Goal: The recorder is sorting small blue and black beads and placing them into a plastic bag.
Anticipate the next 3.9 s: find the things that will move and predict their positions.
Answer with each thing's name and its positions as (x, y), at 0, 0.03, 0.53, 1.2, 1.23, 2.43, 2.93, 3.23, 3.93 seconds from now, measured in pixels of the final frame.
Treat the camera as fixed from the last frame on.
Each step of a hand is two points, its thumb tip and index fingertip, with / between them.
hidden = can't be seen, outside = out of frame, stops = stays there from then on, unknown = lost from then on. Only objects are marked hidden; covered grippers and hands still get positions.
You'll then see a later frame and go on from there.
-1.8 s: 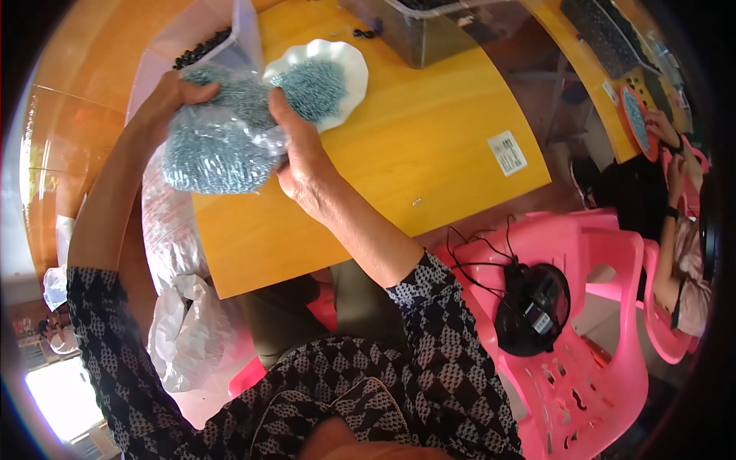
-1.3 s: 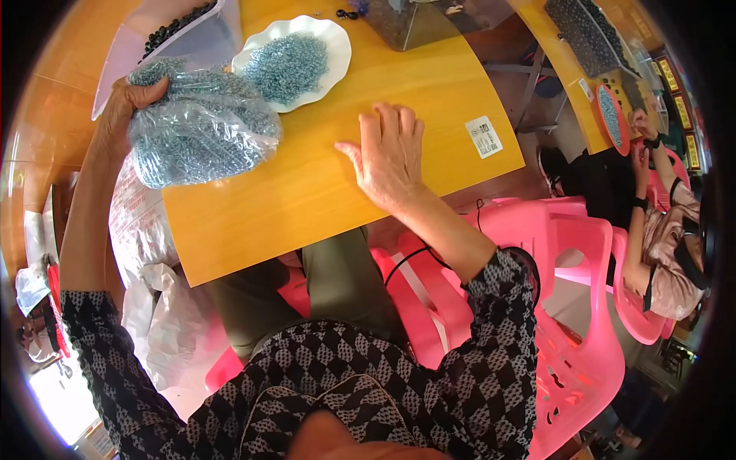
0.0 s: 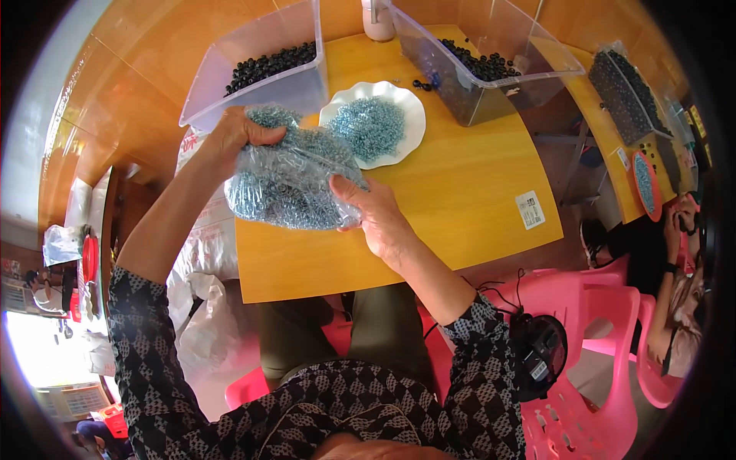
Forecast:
clear plastic bag of blue beads: (292, 176) (294, 174) (297, 174) (297, 165) (299, 165) (290, 137) stops
left hand: (283, 126)/(291, 118) (288, 126)/(295, 118) (324, 139)/(331, 129) (335, 118)/(336, 121) (335, 120)/(336, 122) (342, 104)/(336, 95) (347, 91)/(336, 88) (348, 93)/(335, 91) (344, 100)/(333, 95)
right hand: (334, 178)/(334, 173) (334, 177)/(332, 170) (331, 167)/(324, 153) (333, 162)/(323, 145) (334, 161)/(323, 145) (353, 125)/(334, 114) (358, 114)/(333, 103) (351, 118)/(325, 109) (352, 119)/(324, 109)

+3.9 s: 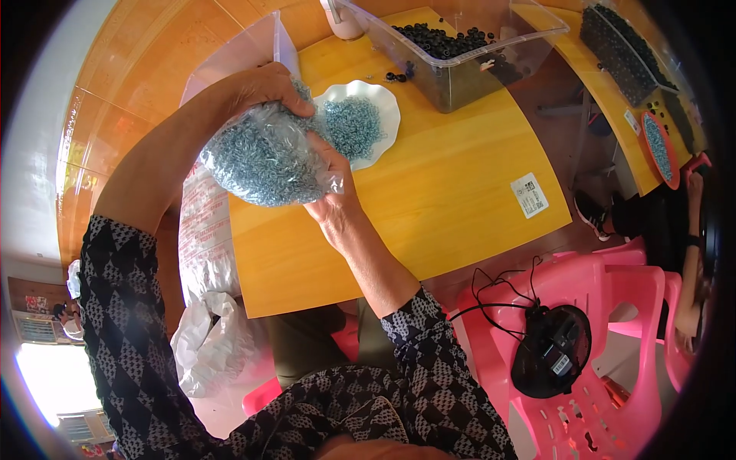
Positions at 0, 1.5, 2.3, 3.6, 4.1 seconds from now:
clear plastic bag of blue beads: (266, 153) (264, 156) (263, 159) (267, 183) (261, 183)
left hand: (310, 111)/(302, 107) (300, 96)/(299, 90) (307, 117)/(304, 111) (268, 146)/(271, 133) (259, 146)/(260, 134)
right hand: (319, 129)/(292, 124) (321, 128)/(298, 125) (322, 132)/(297, 126) (301, 143)/(278, 153) (292, 143)/(271, 158)

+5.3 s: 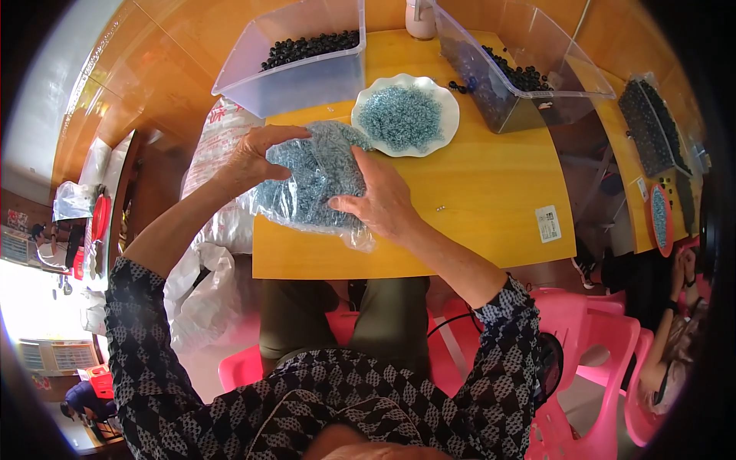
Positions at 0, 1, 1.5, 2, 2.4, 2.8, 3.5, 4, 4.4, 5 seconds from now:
clear plastic bag of blue beads: (313, 178) (321, 178) (311, 182) (304, 183) (307, 184) (300, 184) (307, 185) (306, 184) (303, 189) (299, 185)
left hand: (285, 180)/(309, 136) (298, 187)/(300, 135) (309, 195)/(306, 158) (310, 199)/(305, 164) (309, 198)/(304, 167) (307, 205)/(295, 153) (281, 177)/(277, 169) (270, 166)/(267, 162) (314, 197)/(314, 177) (319, 200)/(314, 192)
right hand: (339, 201)/(360, 151) (437, 143)/(432, 138) (347, 98)/(342, 99) (340, 105)/(344, 108) (345, 111)/(345, 113) (379, 91)/(378, 92) (356, 186)/(351, 177) (364, 190)/(358, 181) (365, 187)/(359, 183) (341, 180)/(345, 175)

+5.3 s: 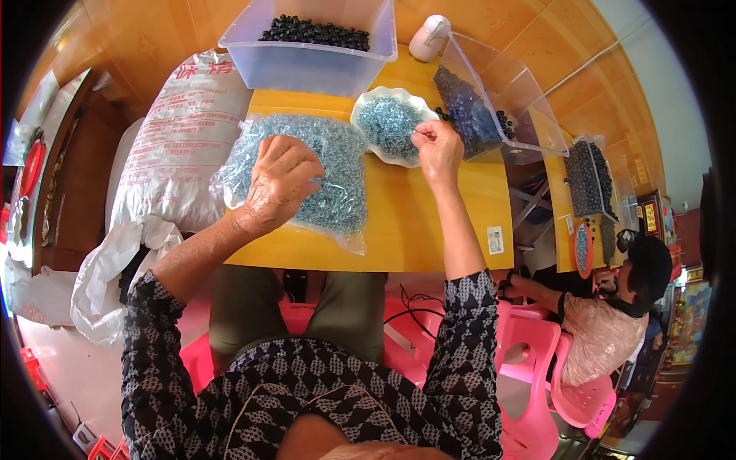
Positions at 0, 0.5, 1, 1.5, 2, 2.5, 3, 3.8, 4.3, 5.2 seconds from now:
clear plastic bag of blue beads: (301, 172) (306, 172) (295, 183) (284, 189) (291, 188) (301, 188) (296, 200) (291, 198) (287, 201) (286, 220)
left hand: (311, 190)/(318, 171) (261, 171)/(265, 148) (241, 173)/(237, 167) (239, 183)/(238, 170) (258, 192)/(258, 173) (268, 190)/(261, 176) (284, 206)/(280, 197) (280, 200)/(263, 195) (296, 224)/(308, 187) (299, 243)/(297, 238)
right hand: (414, 135)/(419, 127) (359, 199)/(370, 177) (337, 218)/(348, 200) (310, 219)/(321, 192) (320, 208)/(332, 190) (317, 209)/(324, 201) (333, 216)/(332, 202) (331, 212)/(337, 206) (327, 210)/(333, 204) (413, 153)/(410, 146)

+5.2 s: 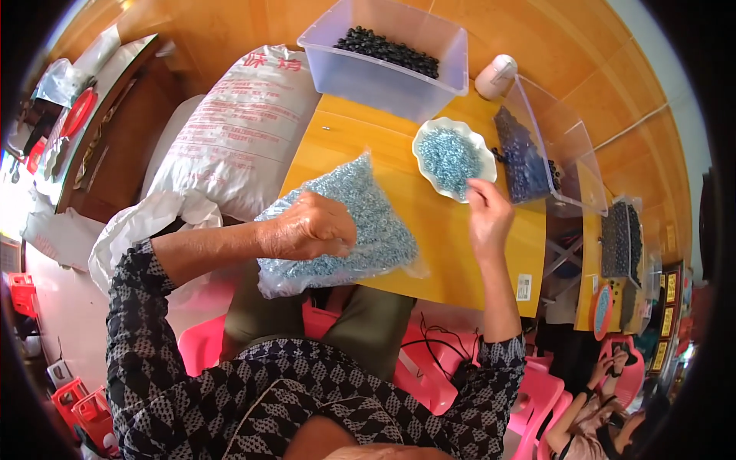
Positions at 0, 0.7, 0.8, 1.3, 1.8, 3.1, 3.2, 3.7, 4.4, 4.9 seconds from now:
white scalloped plate of blue beads: (454, 159) (454, 159) (454, 159) (454, 159) (454, 159) (454, 159) (454, 159) (452, 162) (439, 168) (437, 169)
left hand: (347, 254)/(346, 248) (346, 266)/(344, 258) (343, 265)/(341, 256) (338, 261)/(339, 254) (320, 252)/(333, 226) (379, 172)/(368, 178) (395, 149)/(389, 157) (404, 150)/(405, 155) (390, 153)/(392, 158) (388, 153)/(390, 159)
right hand: (469, 189)/(468, 182) (362, 130)/(359, 130) (410, 130)/(410, 131) (511, 187)/(506, 194) (581, 191)/(553, 212) (506, 182)/(506, 177) (505, 174)/(504, 168) (508, 155)/(506, 156) (500, 167)/(493, 146) (489, 148)/(476, 131)

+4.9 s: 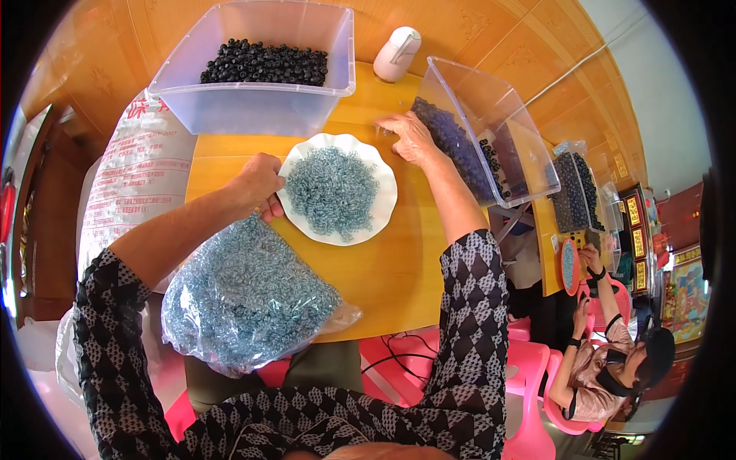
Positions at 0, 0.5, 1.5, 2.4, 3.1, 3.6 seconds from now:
right hand: (400, 137)/(382, 121) (388, 141)/(381, 131) (406, 146)/(395, 143) (394, 105)/(393, 108) (405, 130)/(402, 129) (409, 142)/(410, 145)

